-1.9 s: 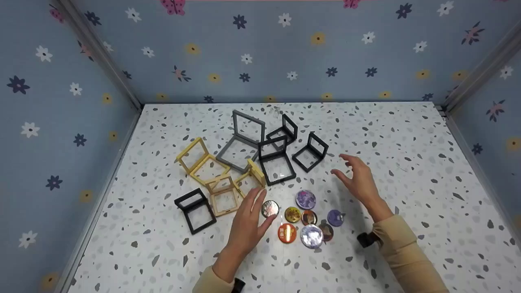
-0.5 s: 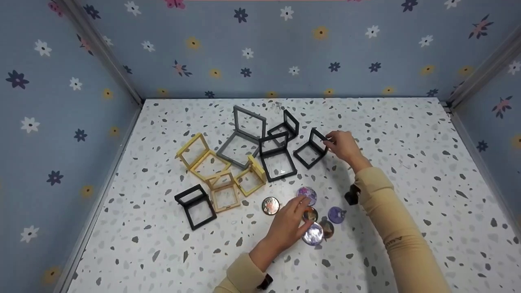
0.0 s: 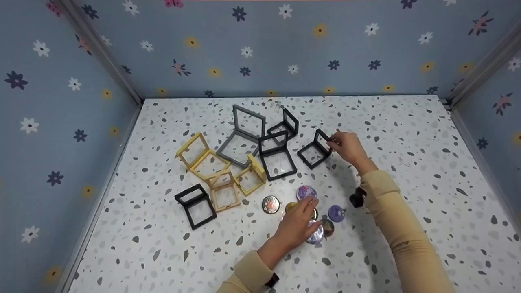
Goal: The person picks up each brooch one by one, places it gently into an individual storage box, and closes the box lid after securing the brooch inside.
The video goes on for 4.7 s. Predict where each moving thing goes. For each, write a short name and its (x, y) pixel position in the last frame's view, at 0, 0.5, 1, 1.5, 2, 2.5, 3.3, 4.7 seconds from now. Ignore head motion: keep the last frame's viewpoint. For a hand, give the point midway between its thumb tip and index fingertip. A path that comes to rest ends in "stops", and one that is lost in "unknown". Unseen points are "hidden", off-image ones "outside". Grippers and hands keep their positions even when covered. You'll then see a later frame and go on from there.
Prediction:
small black display box: (315, 150) (323, 154) (331, 158) (336, 163) (341, 169) (344, 177) (344, 184) (348, 185)
small blue-violet round brooch: (336, 213) (336, 213) (336, 213) (341, 215) hidden hidden (342, 217) (342, 190)
left hand: (314, 207) (323, 209) (329, 209) (332, 211) (332, 213) (333, 208) (332, 217) (332, 192)
right hand: (322, 138) (331, 143) (339, 148) (345, 154) (349, 161) (352, 169) (355, 176) (354, 176)

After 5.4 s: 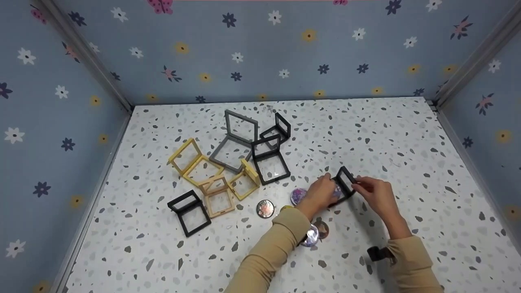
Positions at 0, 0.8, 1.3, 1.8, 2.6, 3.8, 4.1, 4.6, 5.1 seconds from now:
left hand: (328, 190) (327, 188) (319, 189) (315, 188) stops
right hand: (347, 178) (347, 177) (348, 177) (348, 177) (338, 183) (321, 197) stops

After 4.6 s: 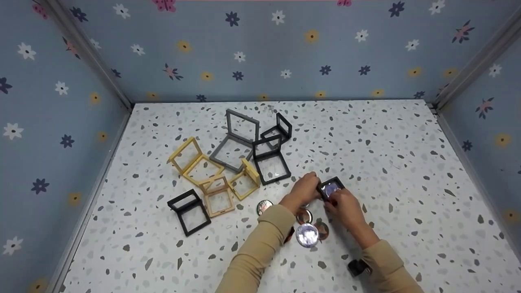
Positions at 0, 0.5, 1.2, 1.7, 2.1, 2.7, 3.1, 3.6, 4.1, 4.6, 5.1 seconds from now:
small black display box: (332, 190) (333, 190) (344, 185) (350, 181) (355, 178) (364, 174) (368, 170) (373, 163) (375, 158) stops
small blue-violet round brooch: (332, 190) (332, 189) (343, 185) (349, 181) (356, 178) (364, 173) (368, 169) (373, 163) (375, 158) stops
medium black display box: (271, 160) (271, 160) (271, 160) (271, 160) (271, 160) (272, 160) (272, 160) (272, 160) (273, 162) (278, 165) (281, 166)
left hand: (313, 189) (312, 188) (313, 178) (299, 167) (281, 156) (256, 139) (254, 139) (251, 141) (252, 143) (256, 145) (259, 149)
right hand: (322, 200) (323, 200) (337, 193) (345, 188) (353, 184) (364, 179) (370, 174) (376, 167) (379, 163) (379, 160) (375, 157)

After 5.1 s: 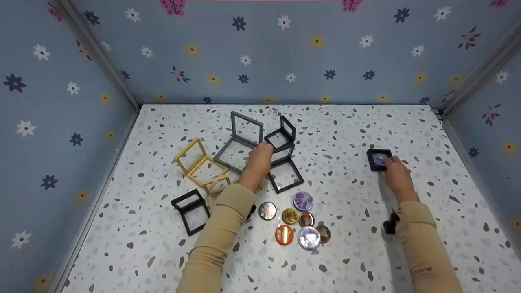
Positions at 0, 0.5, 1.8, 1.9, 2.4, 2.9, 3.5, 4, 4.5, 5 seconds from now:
large purple round brooch: (303, 201) (303, 201) (303, 201) (302, 201) (303, 200) (303, 201) (298, 190) (293, 180) stops
right hand: (379, 162) (347, 172) (297, 199) (296, 199) (297, 197) (297, 198) (291, 186) (286, 176) stops

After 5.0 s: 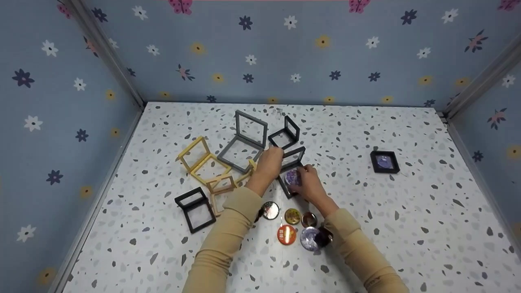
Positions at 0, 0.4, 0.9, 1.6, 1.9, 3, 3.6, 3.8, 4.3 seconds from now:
left hand: (274, 155) (275, 155) (275, 157) (279, 163) (282, 168) (288, 183) stops
right hand: (286, 174) (291, 175) (301, 180) stops

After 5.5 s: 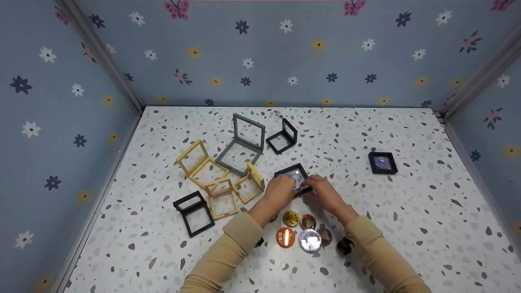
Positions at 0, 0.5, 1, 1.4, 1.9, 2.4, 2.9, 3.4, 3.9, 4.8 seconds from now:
medium black display box: (295, 180) (298, 181) (307, 182) (315, 185) (324, 186) (331, 185) (338, 180) (345, 173) (348, 168) (350, 163)
large purple round brooch: (296, 179) (299, 181) (308, 181) (316, 184) (324, 185) (332, 184) (339, 180) (346, 174) (348, 167) (350, 163)
small black display box: (282, 137) (282, 137) (282, 137) (281, 134) (280, 134) (281, 134) (282, 142) (287, 154) (287, 159) (293, 170)
left hand: (286, 185) (290, 167) (290, 143) (292, 139) (291, 140) (286, 137) (287, 138) (285, 141) (284, 144) (291, 151)
right hand: (297, 187) (298, 188) (309, 190) (316, 193) (324, 194) (331, 194) (337, 189) (344, 182) (347, 175) (349, 171)

